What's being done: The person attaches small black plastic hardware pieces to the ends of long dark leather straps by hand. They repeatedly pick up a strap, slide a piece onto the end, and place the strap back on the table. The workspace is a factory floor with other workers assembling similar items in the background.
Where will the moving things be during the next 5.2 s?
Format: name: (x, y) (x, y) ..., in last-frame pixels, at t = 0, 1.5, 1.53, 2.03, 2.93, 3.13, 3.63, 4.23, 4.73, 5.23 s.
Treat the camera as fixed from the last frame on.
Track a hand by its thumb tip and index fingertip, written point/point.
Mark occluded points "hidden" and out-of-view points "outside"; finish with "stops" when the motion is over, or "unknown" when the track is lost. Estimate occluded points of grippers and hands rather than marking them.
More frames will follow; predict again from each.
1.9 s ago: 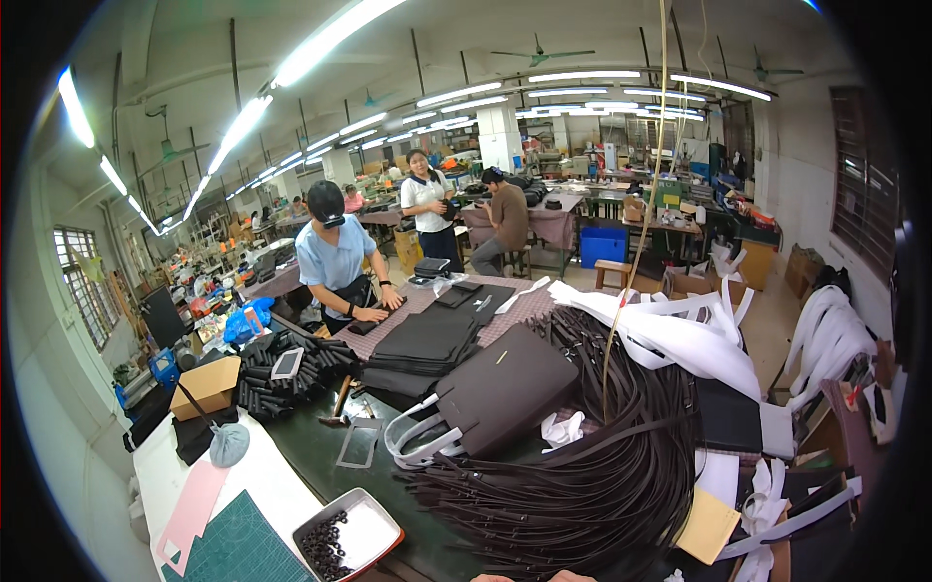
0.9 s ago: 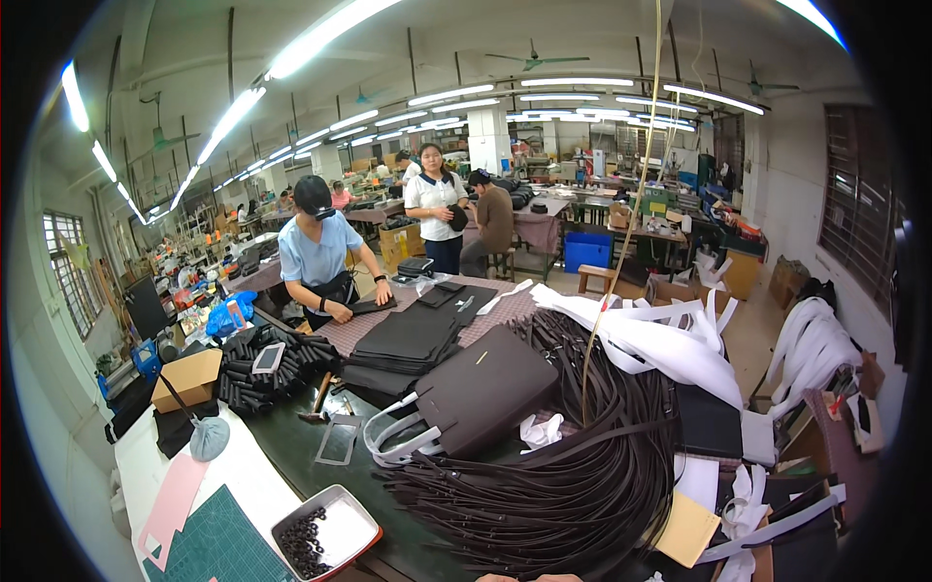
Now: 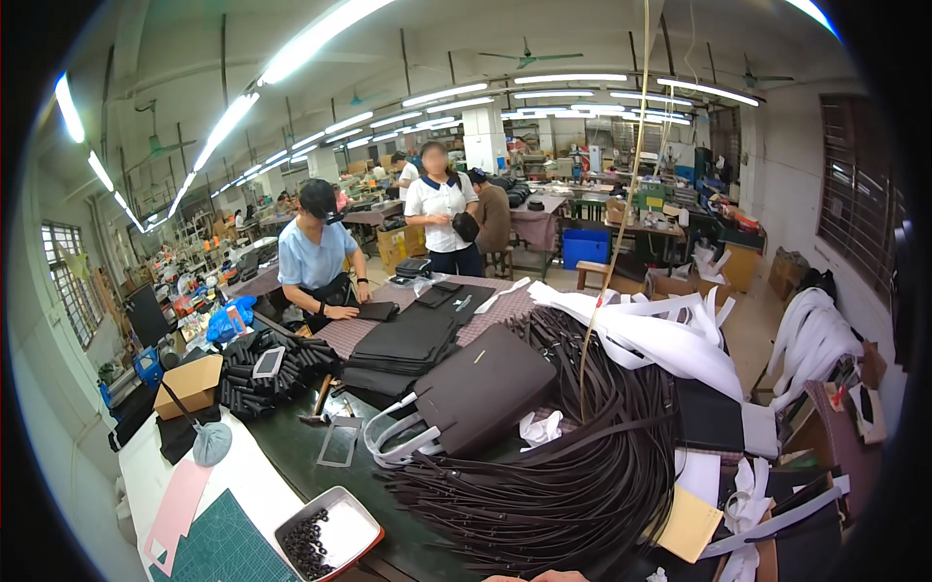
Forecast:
small black plastic ring: hidden hidden hidden hidden (518, 578) (509, 571) (485, 542) (518, 564) (526, 568) hidden
left hand: outside (325, 529)/(326, 520) (326, 528)/(328, 520) (322, 517)/(322, 519) (506, 577)/(515, 576) (496, 566)/(506, 565) (472, 534)/(492, 540) (510, 560)/(517, 557) (519, 567)/(525, 563) (528, 574)/(526, 570)
right hand: outside outside outside outside outside/(539, 579) (542, 580)/(540, 570) (551, 573)/(552, 558) (541, 576)/(543, 560) (533, 578)/(535, 562) (541, 580)/(539, 572)

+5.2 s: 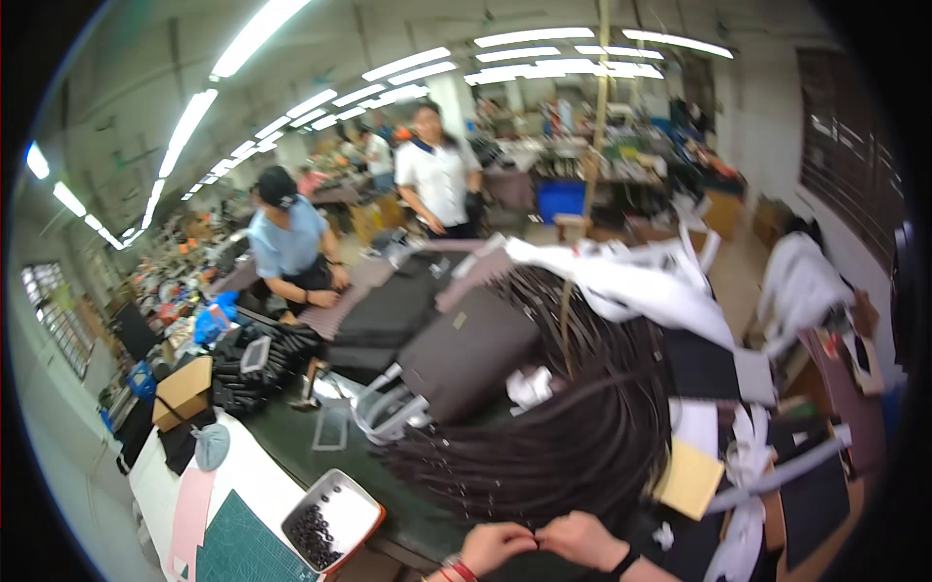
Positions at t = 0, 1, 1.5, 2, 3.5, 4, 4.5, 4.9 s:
long dark leather strap: (655, 466) (655, 447) (657, 436) (656, 442) (663, 440) (670, 446) hidden hidden
long dark leather strap: hidden hidden hidden hidden hidden hidden (666, 445) (658, 464)
left hand: (529, 542)/(526, 538) (545, 543)/(547, 530) (533, 538)/(538, 525) (554, 539)/(549, 551) (549, 542)/(548, 539) (541, 537)/(537, 528) (528, 574)/(523, 572) (481, 563)/(491, 562)
right hand: (542, 547)/(539, 539) (548, 553)/(544, 543) (569, 538)/(566, 526) (552, 550)/(548, 540) outside (555, 577)/(555, 573) (537, 578)/(534, 565) (522, 568)/(522, 555)

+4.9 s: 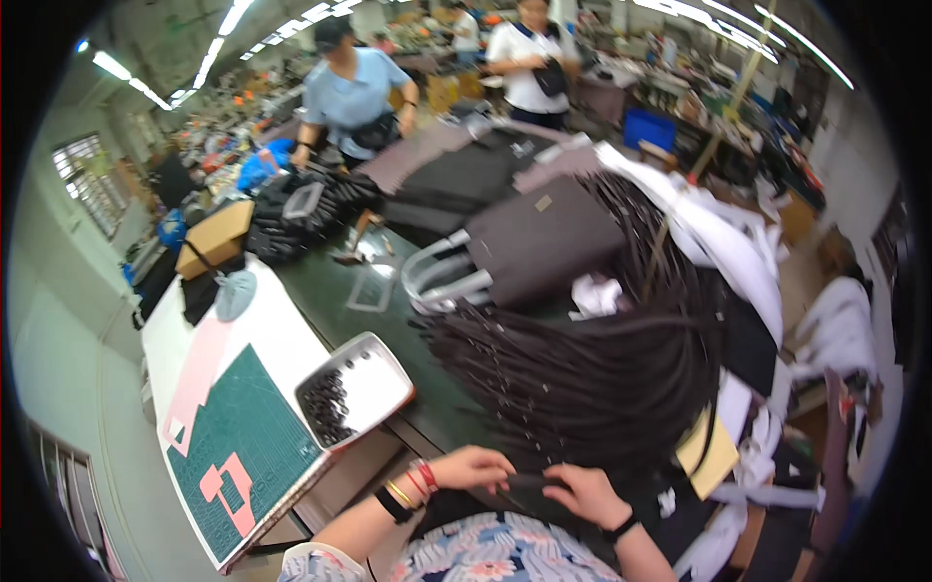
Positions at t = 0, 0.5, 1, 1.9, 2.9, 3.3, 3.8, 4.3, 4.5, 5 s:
left hand: (506, 475)/(514, 475) (509, 471)/(522, 460) (346, 414)/(340, 406) (518, 465)/(523, 453) (532, 505)/(531, 500) (536, 515)/(535, 506) (530, 519)/(530, 511) (533, 516)/(529, 507) (533, 513)/(530, 508) (548, 487)/(551, 492)
right hand: (547, 492)/(551, 477) (539, 486)/(538, 470) (547, 495)/(548, 486) (565, 487)/(565, 478) (528, 519)/(532, 499) (531, 515)/(533, 499) (538, 522)/(538, 517) (533, 515)/(533, 509) (536, 517)/(534, 502) (551, 494)/(553, 483)

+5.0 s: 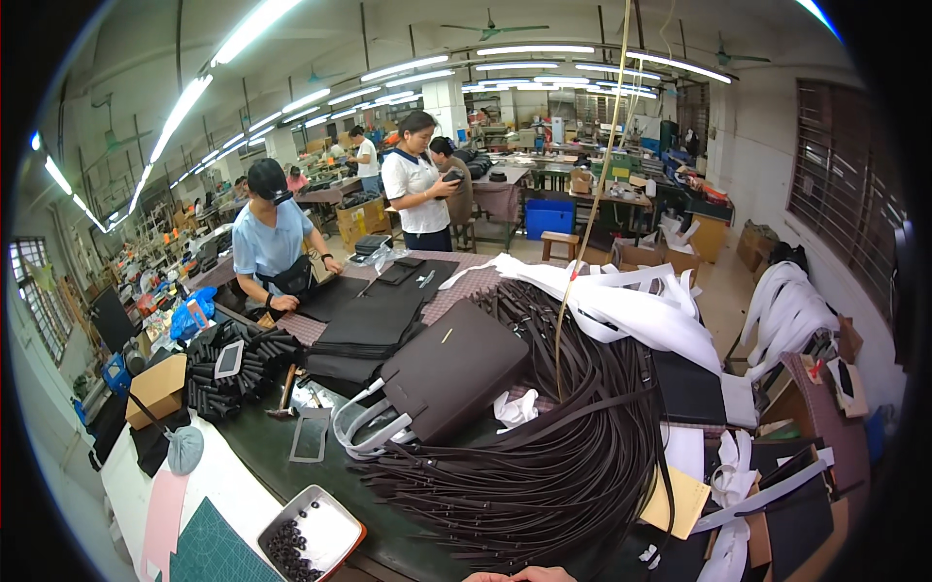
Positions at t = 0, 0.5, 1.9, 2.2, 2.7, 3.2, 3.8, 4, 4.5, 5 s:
long dark leather strap: (667, 483) (666, 483) (669, 487) (670, 480) (643, 480) hidden hidden hidden hidden hidden
left hand: outside (511, 581)/(515, 580) outside outside/(551, 577) (462, 503)/(469, 489) outside/(513, 576) (506, 573)/(506, 579) outside (492, 576)/(498, 570) (439, 577)/(442, 573)
right hand: outside outside/(513, 580) outside outside outside outside outside/(565, 575) outside outside (553, 577)/(547, 572)

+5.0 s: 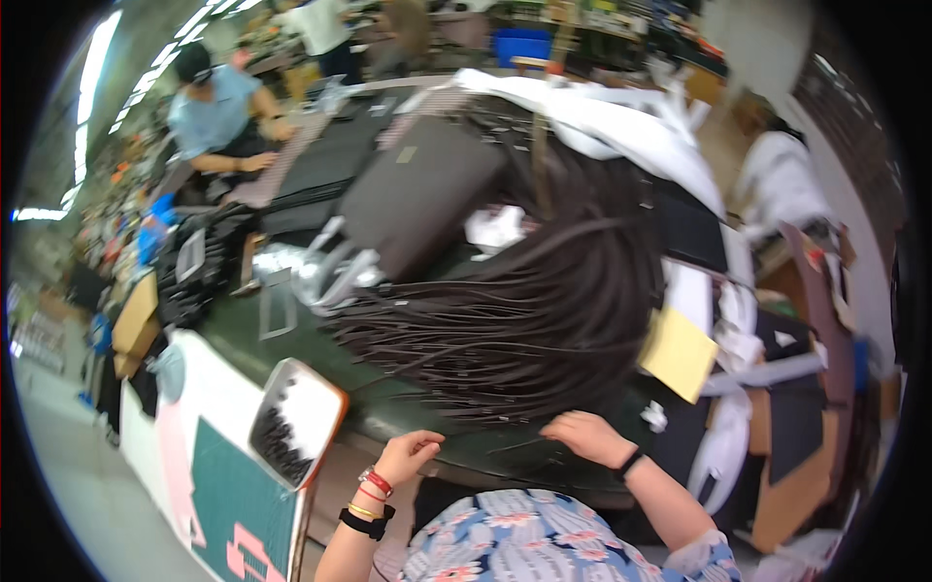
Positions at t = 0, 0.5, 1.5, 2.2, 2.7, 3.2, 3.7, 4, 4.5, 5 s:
long dark leather strap: hidden hidden (664, 340) (664, 335) (666, 332) (666, 331) (664, 332) (667, 332) (659, 334) (645, 335)
small black plastic ring: hidden hidden (492, 413) (495, 430) (516, 437) (532, 430) (542, 426) (549, 424) hidden hidden
left hand: (432, 443)/(436, 436) (295, 429)/(287, 421) (486, 424)/(487, 409) (490, 441)/(490, 424) (518, 448)/(513, 433) (534, 442)/(520, 422) (536, 428)/(523, 414) (536, 425)/(540, 433) (505, 408)/(500, 404) (470, 419)/(466, 410)
right hand: (555, 439)/(549, 432) (549, 448)/(543, 435) (530, 432)/(532, 422) (533, 444)/(536, 433) (530, 445)/(530, 432) (544, 442)/(542, 428) (544, 435)/(538, 419) (546, 435)/(546, 421) (553, 418)/(547, 404) (555, 466)/(545, 459)

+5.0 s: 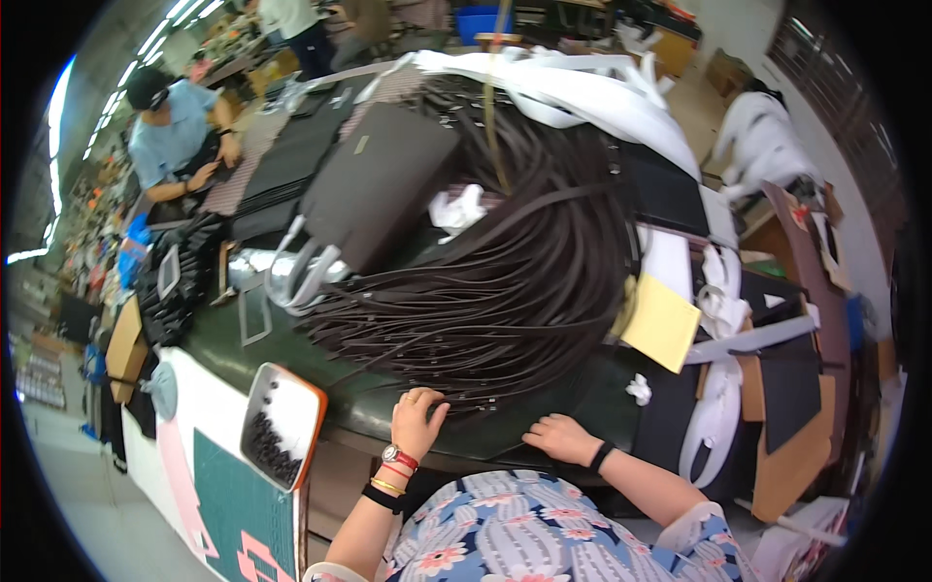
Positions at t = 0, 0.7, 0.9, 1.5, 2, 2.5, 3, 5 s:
small black plastic ring: hidden hidden hidden (440, 397) (475, 404) (499, 416) hidden hidden
left hand: (446, 407)/(441, 398) (292, 434)/(285, 431) (290, 432)/(285, 428) (433, 405)/(439, 384) (461, 401)/(473, 395) (487, 413)/(495, 408) (508, 416)/(503, 420) (504, 421)/(491, 417)
right hand: (540, 446)/(529, 439) (533, 436)/(527, 429) (529, 440)/(516, 423) (518, 409)/(509, 388) (526, 412)/(520, 398) (511, 424)/(507, 414) (517, 429)/(508, 413) (554, 436)/(550, 427)

